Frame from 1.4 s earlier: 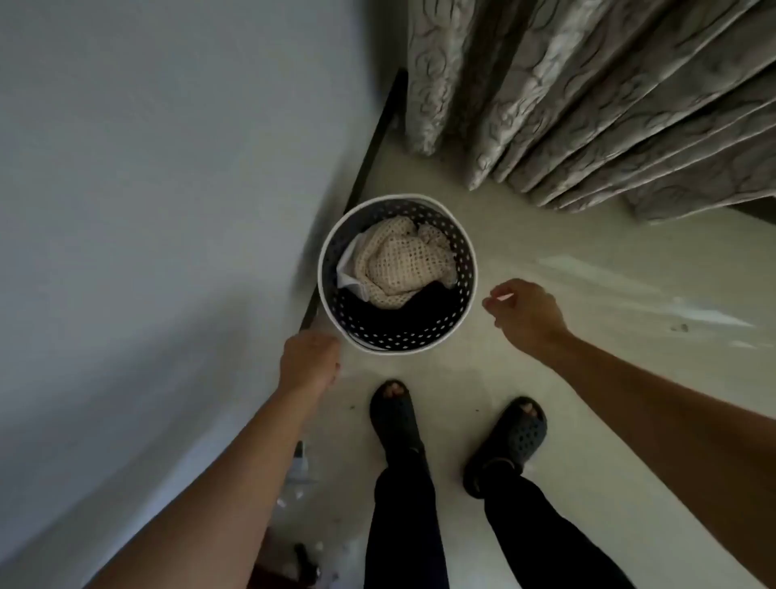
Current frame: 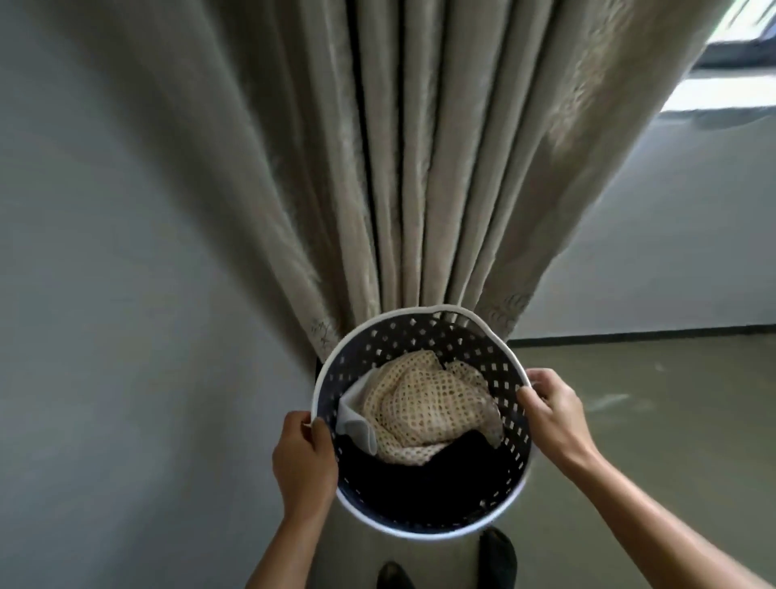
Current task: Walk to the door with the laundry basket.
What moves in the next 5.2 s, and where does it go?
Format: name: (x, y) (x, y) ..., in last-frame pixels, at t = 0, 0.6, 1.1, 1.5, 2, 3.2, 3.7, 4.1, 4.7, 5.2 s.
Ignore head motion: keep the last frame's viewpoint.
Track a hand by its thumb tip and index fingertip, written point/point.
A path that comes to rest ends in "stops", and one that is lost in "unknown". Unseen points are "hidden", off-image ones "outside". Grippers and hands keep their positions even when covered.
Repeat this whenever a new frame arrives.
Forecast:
round perforated laundry basket with clothes: (423, 421) outside outside outside outside hidden hidden hidden hidden hidden
left hand: (315, 419)/(319, 427) outside outside outside outside unknown
right hand: (517, 390)/(513, 384) outside outside outside unknown

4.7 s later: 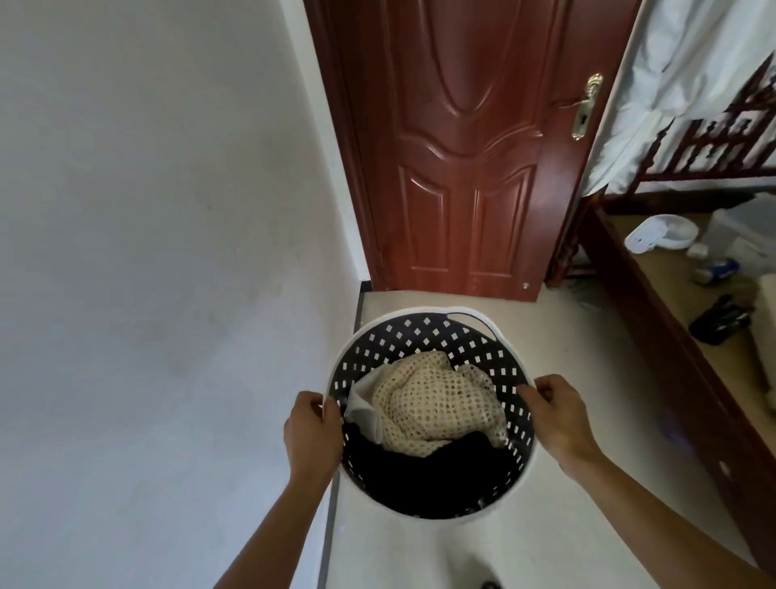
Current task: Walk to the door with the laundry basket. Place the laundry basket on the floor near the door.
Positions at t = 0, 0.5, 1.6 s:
round perforated laundry basket with clothes: (432, 414) (397, 268) (383, 248)
left hand: (326, 397)/(328, 406) (327, 259)/(329, 268) (349, 260)/(352, 266)
right hand: (520, 384)/(525, 394) (454, 246)/(459, 255) (404, 229)/(408, 231)

